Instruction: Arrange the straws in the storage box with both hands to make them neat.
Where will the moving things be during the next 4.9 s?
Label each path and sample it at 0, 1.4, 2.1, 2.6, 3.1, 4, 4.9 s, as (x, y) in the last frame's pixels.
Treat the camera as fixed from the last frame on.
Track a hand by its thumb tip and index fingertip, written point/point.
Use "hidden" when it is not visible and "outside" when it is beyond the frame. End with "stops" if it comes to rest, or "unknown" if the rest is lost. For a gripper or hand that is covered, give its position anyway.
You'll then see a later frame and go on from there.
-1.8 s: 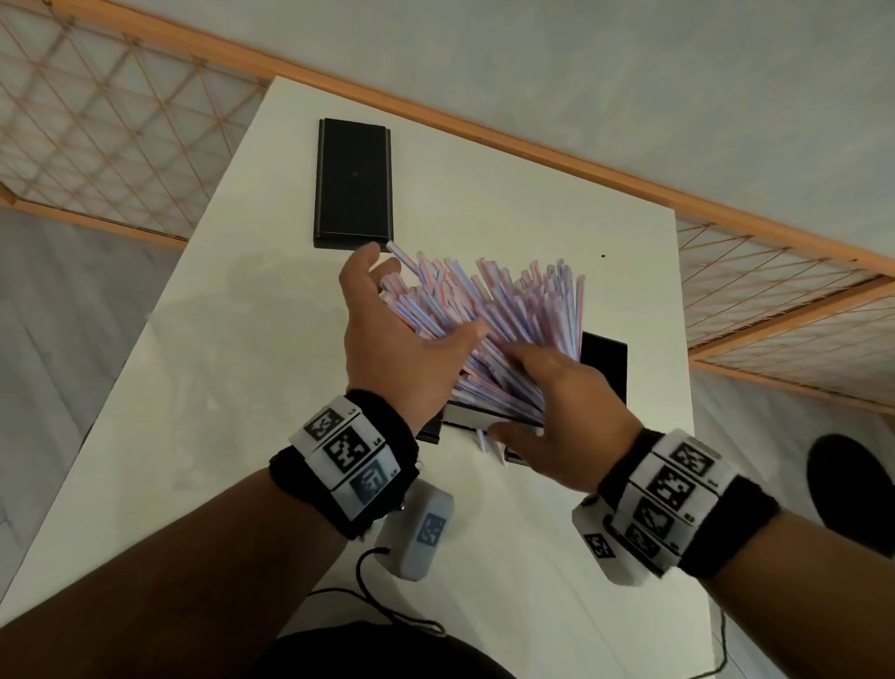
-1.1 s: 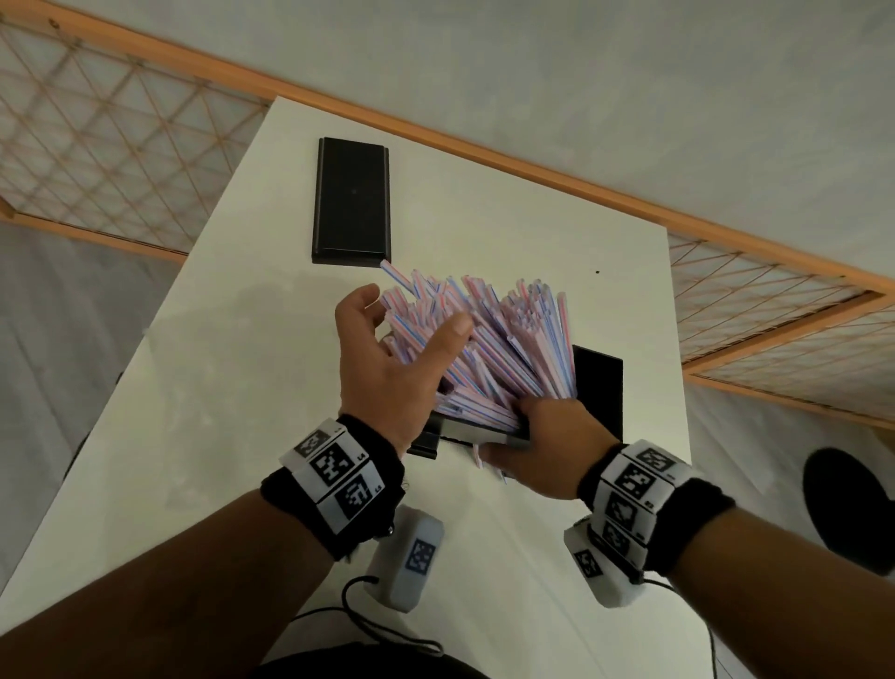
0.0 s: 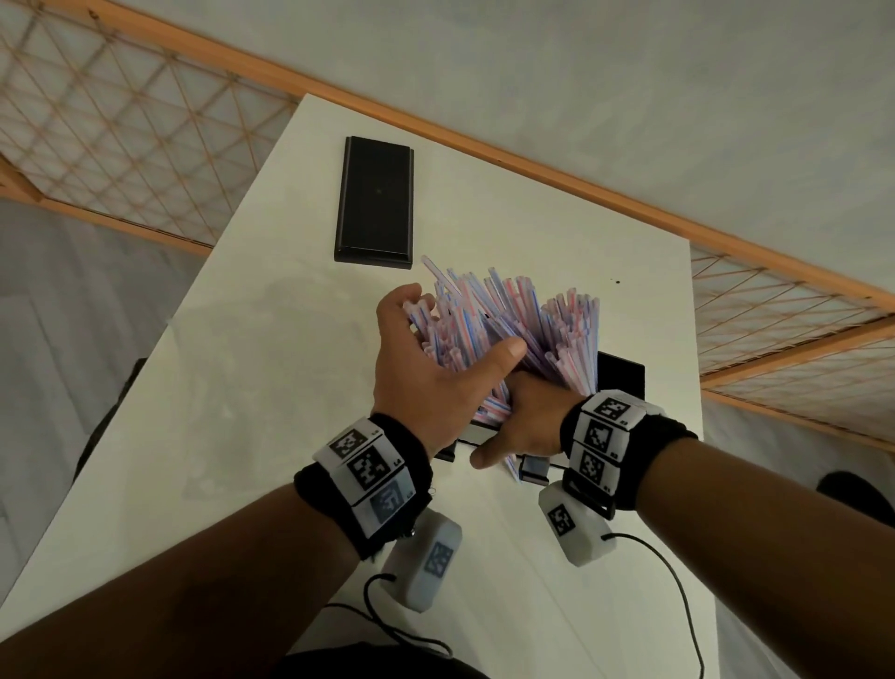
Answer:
bundle of pink and blue striped straws: (501, 336) (506, 351) (500, 336) (497, 338) (513, 362) (524, 365) (512, 357)
left hand: (514, 346)/(431, 295) (481, 323)/(424, 293) (509, 345)/(432, 294) (503, 346)/(430, 285) (508, 339)/(443, 296) (516, 276)/(405, 216) (491, 316)/(433, 302)
right hand: (468, 460)/(481, 381) (486, 467)/(511, 439) (463, 464)/(483, 388) (452, 436)/(479, 366) (604, 498)/(624, 438) (560, 384)/(598, 338) (496, 461)/(513, 433)

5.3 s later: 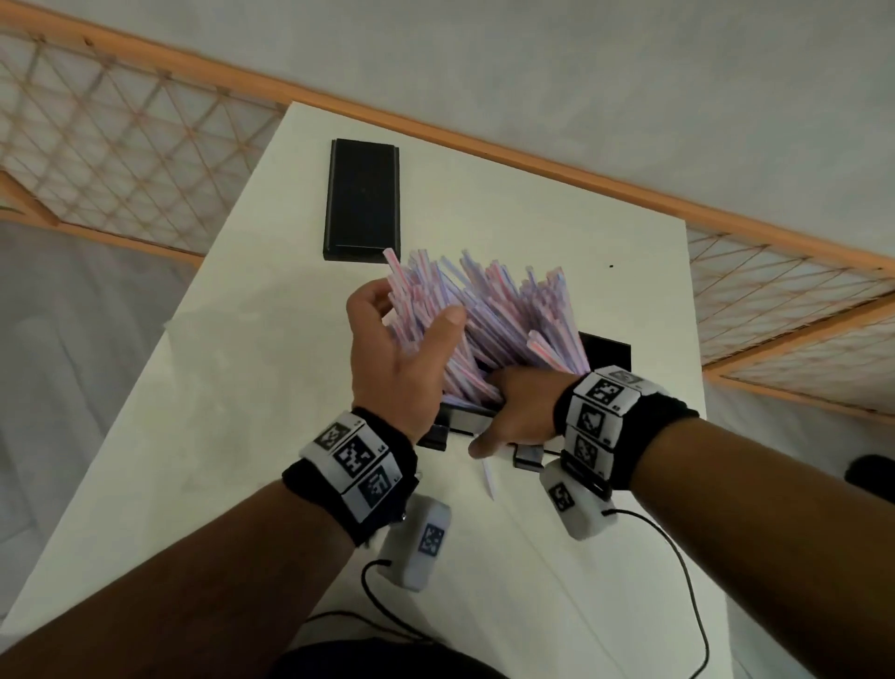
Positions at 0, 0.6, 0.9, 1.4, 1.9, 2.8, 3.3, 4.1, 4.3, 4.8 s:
bundle of pink and blue striped straws: (482, 325) (480, 315) (482, 314) (492, 331) (502, 349) (508, 349) (487, 342) (473, 364) (465, 362) (457, 358)
single striped straw: (489, 479) (489, 479) (489, 479) (489, 479) (499, 456) (488, 467) (587, 333) hidden hidden hidden
left hand: (451, 308)/(402, 288) (498, 341)/(410, 279) (487, 317)/(404, 272) (491, 325)/(408, 284) (486, 284)/(388, 246) (462, 297)/(413, 280) (429, 280)/(414, 287) (450, 338)/(418, 316) (445, 322)/(424, 306) (406, 306)/(417, 304)
right hand: (469, 450)/(487, 390) (460, 449)/(466, 358) (455, 430)/(460, 368) (505, 448)/(524, 439) (489, 468)/(504, 470) (491, 494)/(499, 495) (577, 369)/(592, 385) (476, 455)/(516, 450) (496, 432)/(534, 394) (471, 424)/(522, 408)

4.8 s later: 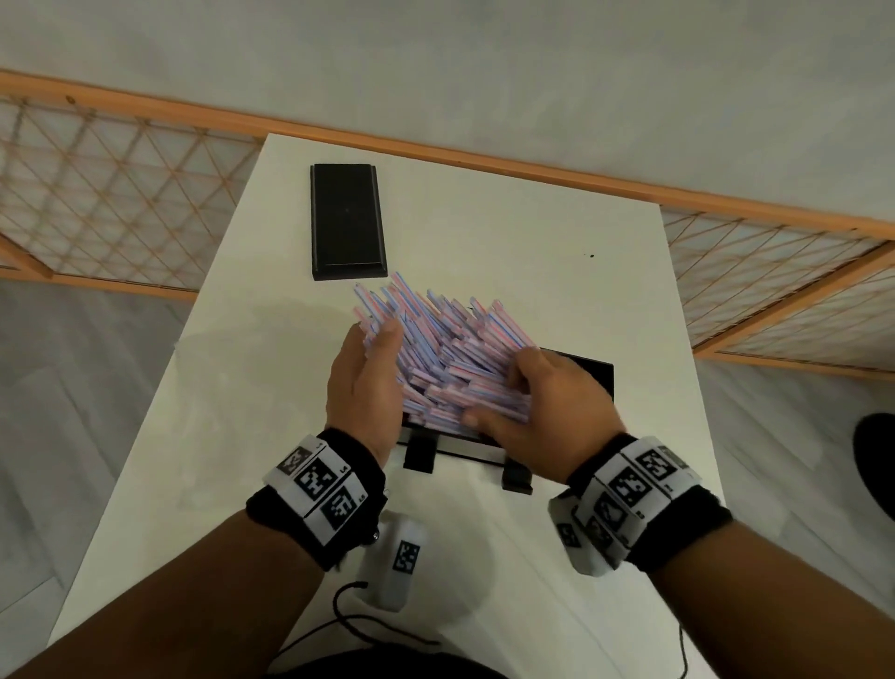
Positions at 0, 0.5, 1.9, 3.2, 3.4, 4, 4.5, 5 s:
left hand: (393, 312)/(405, 311) (404, 326)/(393, 329) (408, 310)/(372, 298) (379, 293)/(378, 298) (344, 290)/(371, 284) (350, 312)/(384, 298) (375, 296)/(366, 281) (435, 343)/(360, 289)
right hand: (468, 417)/(515, 397) (462, 449)/(495, 431) (456, 447)/(483, 394) (433, 448)/(461, 423) (442, 450)/(483, 436) (441, 463)/(446, 392) (426, 453)/(436, 385) (407, 442)/(471, 428)

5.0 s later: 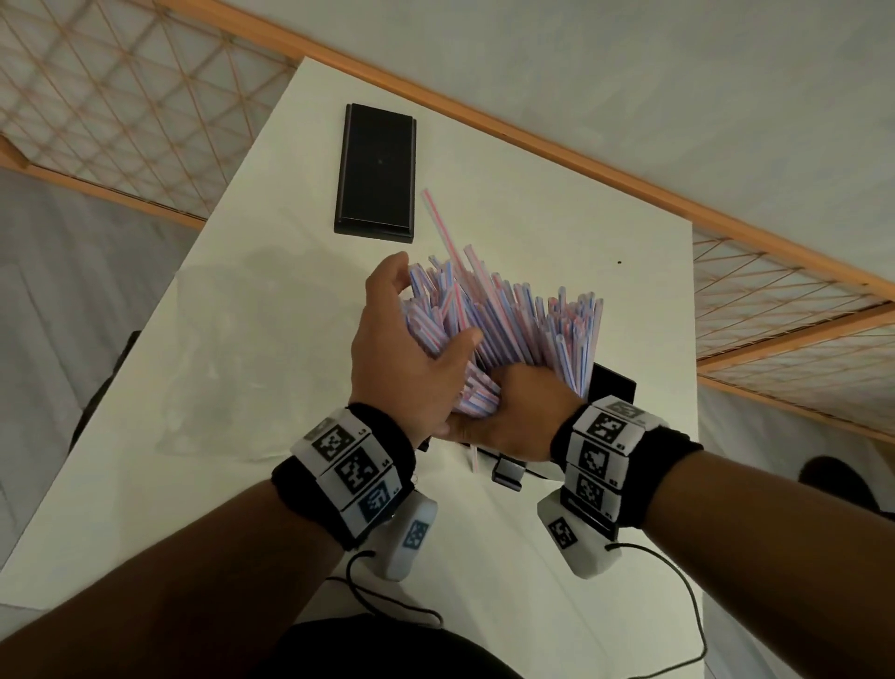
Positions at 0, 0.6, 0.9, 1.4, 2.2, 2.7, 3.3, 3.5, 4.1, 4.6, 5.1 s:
bundle of pink and blue striped straws: (496, 333) (497, 347) (499, 340) (500, 334) (497, 344) (498, 342) (497, 338) (499, 338) (493, 358) (499, 358) (500, 345)
left hand: (475, 330)/(404, 256) (418, 276)/(400, 266) (424, 294)/(404, 272) (481, 281)/(406, 246) (436, 282)/(414, 251) (403, 279)/(411, 275) (456, 277)/(423, 258) (430, 268)/(423, 269) (427, 278)/(424, 263) (407, 283)/(413, 260) (396, 271)/(403, 243)
right hand: (428, 429)/(492, 423) (463, 454)/(486, 432) (445, 444)/(465, 405) (429, 448)/(458, 398) (472, 432)/(487, 377) (452, 439)/(491, 424) (428, 445)/(455, 361) (430, 437)/(451, 394) (501, 465)/(513, 421) (482, 450)/(507, 429) (444, 443)/(470, 412)

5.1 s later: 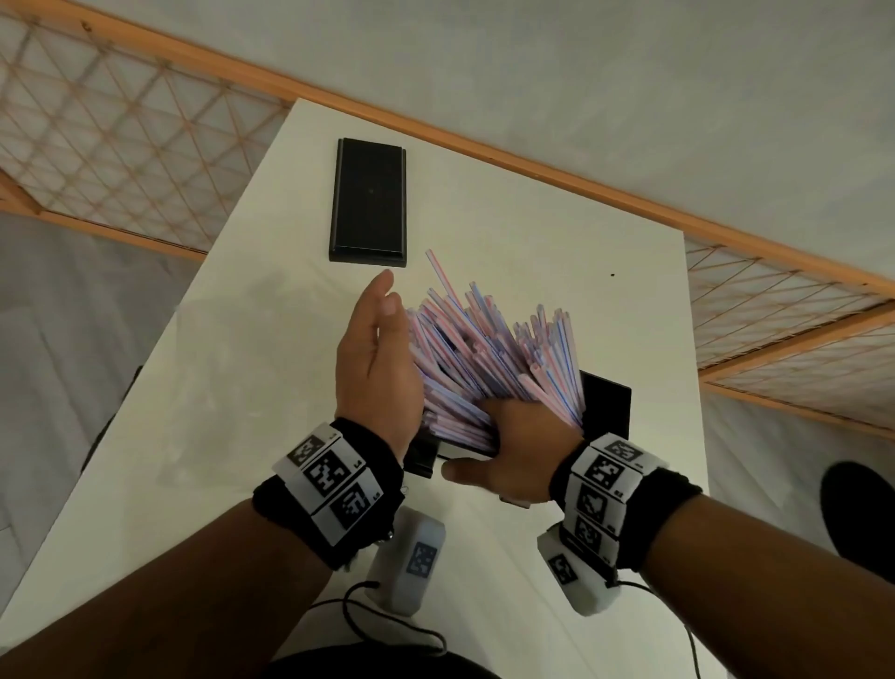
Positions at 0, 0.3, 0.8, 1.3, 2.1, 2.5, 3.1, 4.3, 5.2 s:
small bunch of striped straws: hidden hidden hidden hidden hidden hidden hidden (442, 330) (445, 97)
left hand: (383, 298)/(389, 269) (391, 296)/(393, 265) (416, 307)/(391, 271) (388, 300)/(400, 287) (410, 301)/(400, 294) (429, 302)/(367, 267) (468, 372)/(445, 333) (433, 315)/(442, 315) (486, 102)/(525, 143)
right hand: (439, 465)/(466, 433) (435, 474)/(442, 391) (420, 458)/(460, 406) (454, 489)/(471, 425) (406, 474)/(411, 426) (398, 442)/(443, 407) (497, 488)/(496, 461) (514, 416)/(537, 421) (525, 404)/(555, 417)

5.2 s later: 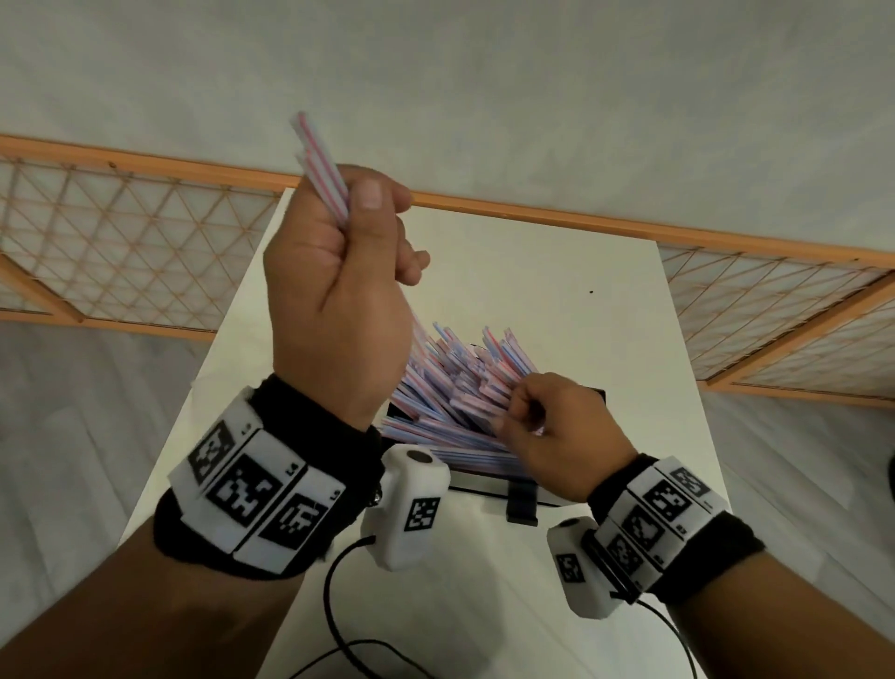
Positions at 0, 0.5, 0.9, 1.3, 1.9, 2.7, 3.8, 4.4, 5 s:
bundle of pink and blue striped straws: (459, 399) (464, 407) (481, 393) (465, 401) (461, 393) (453, 402) (473, 391) (458, 389) (460, 389)
small bunch of striped straws: (333, 189) (457, 334) hidden hidden hidden hidden hidden hidden hidden
left hand: (365, 186)/(403, 208) (436, 246)/(437, 236) (450, 333)/(433, 289) (385, 316)/(407, 343) (368, 323)/(384, 329) (365, 323)/(362, 328) (399, 324)/(371, 322) (382, 299)/(362, 304) (360, 319)/(379, 316)
right hand: (495, 421)/(522, 428) (483, 386)/(506, 414) (471, 449)/(505, 448) (479, 467)/(497, 442) (445, 454)/(468, 435) (474, 474)/(504, 453) (447, 491)/(448, 426) (443, 462)/(466, 412) (450, 481)/(474, 456)

